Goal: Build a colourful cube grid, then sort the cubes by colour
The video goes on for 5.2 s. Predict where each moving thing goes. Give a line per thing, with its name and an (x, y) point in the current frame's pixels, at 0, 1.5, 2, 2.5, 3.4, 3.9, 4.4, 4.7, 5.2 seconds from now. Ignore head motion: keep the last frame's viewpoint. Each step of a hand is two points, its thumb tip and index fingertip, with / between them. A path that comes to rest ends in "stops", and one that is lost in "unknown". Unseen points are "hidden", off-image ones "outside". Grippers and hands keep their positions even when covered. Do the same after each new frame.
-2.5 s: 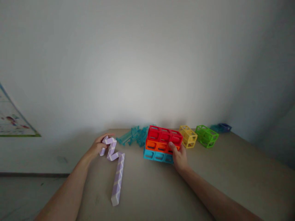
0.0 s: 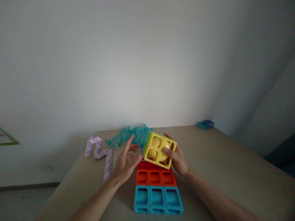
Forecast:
blue cube: (142, 199) (142, 199) (142, 199) (149, 160) hidden hidden hidden hidden hidden
blue cube: (174, 200) (174, 200) (174, 200) (152, 199) (145, 198) stops
orange cube: (142, 177) (142, 177) (142, 177) (159, 160) hidden hidden hidden (158, 161) (158, 161)
orange cube: (155, 178) (155, 178) (155, 178) (162, 173) hidden hidden hidden (159, 177) (159, 177)
orange cube: (168, 179) (168, 179) (168, 179) (167, 195) (160, 197) stops
red cube: (142, 166) (142, 166) (142, 166) (171, 161) (166, 168) stops
red cube: (153, 167) (153, 167) (153, 167) (175, 172) hidden hidden hidden (170, 178) (170, 178)
red cube: hidden (162, 164) (162, 164) (180, 192) (176, 196) stops
yellow cube: (169, 146) (171, 142) (172, 141) (177, 137) (162, 164) (161, 165) (163, 163) (180, 146) (179, 158)
green cube: hidden (174, 134) (176, 135) (181, 132) (158, 149) (160, 149) (160, 147) (187, 140) (189, 162)
yellow cube: (165, 160) (170, 151) (170, 149) (173, 145) (149, 166) (147, 164) (144, 164) (147, 168) (148, 167)
yellow cube: (156, 142) (127, 152) (124, 153) stops
green cube: (148, 139) (125, 145) (123, 143) stops
yellow cube: (152, 155) (129, 162) (127, 163) (124, 164) stops
left hand: (141, 156)/(136, 139) (132, 157)/(130, 140) (148, 168)/(150, 157) (152, 185)/(180, 194) (151, 173)/(144, 145) (152, 174)/(140, 141) (153, 173)/(146, 156) (155, 177)/(149, 159) (155, 176)/(150, 160)
right hand: (165, 148)/(165, 134) (167, 148)/(174, 130) (169, 144)/(176, 132) (172, 139)/(182, 128) (164, 177)/(160, 140) (159, 173)/(160, 143) (159, 173)/(161, 152) (174, 150)/(184, 142) (182, 168)/(185, 159)

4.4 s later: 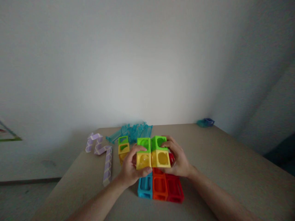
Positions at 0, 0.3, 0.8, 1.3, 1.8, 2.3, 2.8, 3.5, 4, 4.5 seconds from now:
blue cube: (145, 188) (145, 188) (145, 188) (145, 188) (145, 188) (145, 188) (145, 188) (145, 188) (144, 196) (147, 200)
orange cube: (160, 187) (160, 187) (160, 187) (160, 187) (160, 187) (160, 187) (160, 187) (160, 187) (156, 195) hidden
yellow cube: (162, 159) (179, 143) (178, 155) (176, 156) (173, 155) (174, 155) (171, 153) (173, 159) (171, 161) (171, 161)
green cube: (159, 144) (187, 137) (189, 159) (187, 158) (183, 154) (184, 155) (181, 154) (184, 157) (181, 158) (181, 158)
yellow cube: (144, 160) (146, 164) (148, 163) (146, 163) (149, 168) (148, 165) (156, 172) (155, 169) (163, 145) (167, 153)
green cube: (144, 144) (146, 147) (148, 149) (146, 148) (152, 152) (150, 150) (161, 156) (159, 154) (164, 134) (172, 142)
left hand: (152, 168)/(145, 152) (154, 172)/(148, 155) (154, 172)/(150, 156) (153, 169)/(148, 154) (154, 178)/(152, 159) (154, 175)/(151, 157) (160, 187)/(161, 163) (160, 182)/(160, 161) (170, 153)/(165, 140) (174, 162)/(172, 145)
right hand: (158, 168)/(160, 149) (173, 147)/(184, 140) (181, 164)/(185, 156) (197, 164)/(184, 156) (184, 157)/(179, 153) (191, 160)/(181, 152) (176, 157)/(177, 153) (180, 162)/(178, 156) (150, 214)/(148, 178) (151, 213)/(146, 183)

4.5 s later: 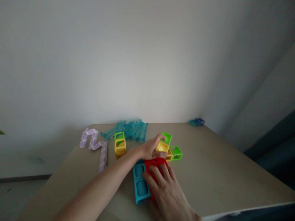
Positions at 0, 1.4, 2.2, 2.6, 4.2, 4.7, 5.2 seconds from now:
blue cube: (142, 190) (165, 178) (156, 201) (126, 186) (121, 185) stops
orange cube: hidden hidden (169, 188) hidden (136, 182) stops
red cube: hidden (191, 172) (183, 185) (157, 177) (149, 179) stops
yellow cube: (162, 148) hidden (123, 165) stops
green cube: (166, 138) (150, 166) hidden hidden hidden hidden (135, 164)
yellow cube: (120, 144) (120, 144) (120, 144) (120, 144) (151, 158) (150, 159) (131, 159)
green cube: (119, 136) (119, 136) (119, 136) (119, 136) (149, 144) (149, 145) (132, 148)
yellow cube: (120, 153) (120, 153) (120, 153) (120, 153) (184, 173) (161, 176) (161, 176)
green cube: hidden hidden hidden hidden (185, 156) (174, 177) (174, 177)
left hand: (168, 156)/(166, 141) (144, 180)/(151, 165) (162, 165)/(170, 162) (159, 165)/(167, 163) (150, 168)/(157, 145) (151, 169)/(157, 146) (132, 159)/(134, 141)
right hand: (145, 202)/(141, 176) (173, 182)/(165, 177) (170, 204)/(163, 204) (138, 186)/(133, 186) (184, 161)/(188, 152) (169, 184)/(183, 176) (192, 149)/(182, 145)

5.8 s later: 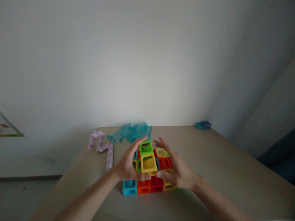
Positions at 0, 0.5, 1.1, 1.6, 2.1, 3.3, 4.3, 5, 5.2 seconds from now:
blue cube: (136, 155) (136, 155) (136, 155) (131, 153) (130, 155) (129, 155) (139, 160) (137, 159) (138, 156)
blue cube: (157, 165) (157, 165) (157, 165) (157, 165) (157, 165) (157, 165) (157, 165) (157, 165) (150, 165)
yellow cube: (148, 164) (162, 207) (148, 199) stops
green cube: (146, 149) (174, 198) (163, 198) stops
left hand: (148, 179)/(144, 139) (142, 163)/(148, 156) (133, 147)/(137, 145) (136, 151)/(137, 152) (140, 158)/(140, 156) (136, 154)/(131, 157) (146, 161)/(144, 165) (139, 158)/(139, 162) (139, 155)/(139, 160)
right hand: (157, 174)/(160, 140) (165, 215)/(179, 192) (177, 170)/(176, 165) (163, 152)/(160, 153) (161, 154)/(159, 155) (161, 154)/(159, 155) (158, 162)/(151, 156) (157, 167)/(151, 162) (153, 176)/(150, 168)

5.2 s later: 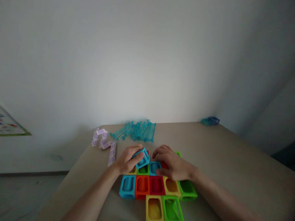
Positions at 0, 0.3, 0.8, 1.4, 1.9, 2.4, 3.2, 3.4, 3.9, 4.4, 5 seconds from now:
blue cube: (142, 158) (141, 156) (142, 150) (145, 153) (137, 147) (135, 146) (133, 146) (134, 145) (137, 149) (136, 150) (136, 147)
blue cube: (155, 168) (156, 166) (160, 150) (159, 152) (149, 146) (147, 146) (145, 146) (146, 144) (150, 151) (150, 151) (149, 148)
blue cube: (128, 186) (128, 186) (128, 186) (128, 186) (128, 186) (118, 193) (158, 146) (159, 144) (163, 151) (163, 152) (162, 149)
left hand: (143, 154)/(143, 159) (142, 151)/(142, 155) (143, 156)/(143, 149) (148, 161)/(145, 166) (145, 150)/(143, 153) unknown
right hand: (158, 174)/(155, 166) (158, 174)/(161, 166) (159, 161)/(162, 153) (157, 168)/(160, 158) (151, 156)/(157, 150) (122, 199)/(124, 194) (162, 142)/(162, 150) (157, 151)/(158, 143) (154, 157)/(157, 138) (153, 160)/(156, 140) (156, 159)/(159, 140)

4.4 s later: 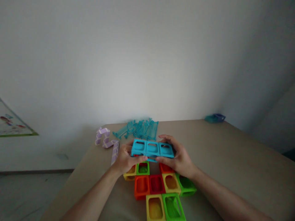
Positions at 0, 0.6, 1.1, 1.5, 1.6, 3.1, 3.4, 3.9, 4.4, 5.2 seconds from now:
blue cube: (139, 149) (139, 146) (137, 148) (157, 132) (162, 129) (177, 140) stops
blue cube: (153, 150) (152, 147) (151, 149) (169, 133) (174, 130) (186, 140) stops
blue cube: (166, 151) (165, 147) (165, 149) (182, 134) (186, 130) (196, 141) stops
orange cube: (134, 158) (134, 158) (134, 158) (134, 158) (134, 158) (135, 157) (139, 157) (140, 156) (137, 152) (136, 151)
orange cube: (166, 169) (166, 169) (166, 169) (166, 169) (166, 169) (165, 167) (162, 167) (162, 166) (158, 161) (158, 161)
orange cube: (142, 186) (142, 186) (142, 186) (142, 186) (142, 186) (140, 187) (136, 188) (137, 184) (133, 178) (133, 178)
red cube: (143, 157) (143, 157) (143, 157) (143, 157) (143, 157) (144, 156) (148, 156) (149, 155) (147, 151) (145, 149)
red cube: (179, 166) (179, 166) (179, 166) (179, 166) (179, 166) (178, 168) (175, 169) (174, 168) (169, 161) (169, 161)
red cube: (157, 184) (157, 184) (157, 184) (157, 184) (157, 184) (154, 185) (151, 186) (151, 183) (147, 177) (147, 177)
yellow cube: (163, 155) (163, 155) (163, 155) (163, 155) (163, 155) (161, 154) (159, 155) (159, 154) (156, 150) (156, 150)
green cube: (174, 154) (174, 154) (174, 154) (174, 154) (174, 154) hidden hidden (169, 152) (165, 150) (165, 150)
yellow cube: (130, 173) (130, 173) (130, 173) (130, 173) (130, 173) (131, 170) (137, 169) (139, 168) (135, 163) (135, 163)
green cube: (143, 168) (143, 168) (143, 168) (143, 168) (143, 168) (144, 168) (149, 168) (150, 166) (146, 162) (146, 162)
yellow cube: (155, 208) (155, 208) (155, 208) (155, 208) (155, 208) (153, 211) (148, 212) (148, 207) (143, 198) (143, 198)
green cube: (173, 207) (173, 207) (173, 207) (173, 207) (173, 207) (171, 210) (167, 211) (166, 207) (159, 198) (159, 198)
yellow cube: (171, 182) (171, 182) (171, 182) (171, 182) (171, 182) (169, 184) (166, 185) (165, 182) (160, 176) (160, 176)
green cube: (186, 185) (186, 185) (186, 185) (186, 185) (186, 185) (185, 185) (181, 186) (180, 184) (174, 178) (174, 178)
left hand: (145, 158)/(143, 157) (145, 153)/(144, 151) (145, 157)/(143, 153) (141, 146)/(144, 145) (140, 144)/(143, 144) (141, 145)/(143, 151) (144, 144)/(146, 150) (146, 157)/(152, 157) (143, 152)/(148, 148) (135, 144)/(138, 146)
right hand: (157, 158)/(159, 138) (160, 158)/(162, 138) (157, 159)/(160, 140) (173, 139)/(177, 128) (178, 135)/(181, 126) (161, 151)/(157, 152) (160, 151)/(155, 152) (161, 149)/(157, 151) (167, 142)/(165, 144) (166, 142)/(164, 144)

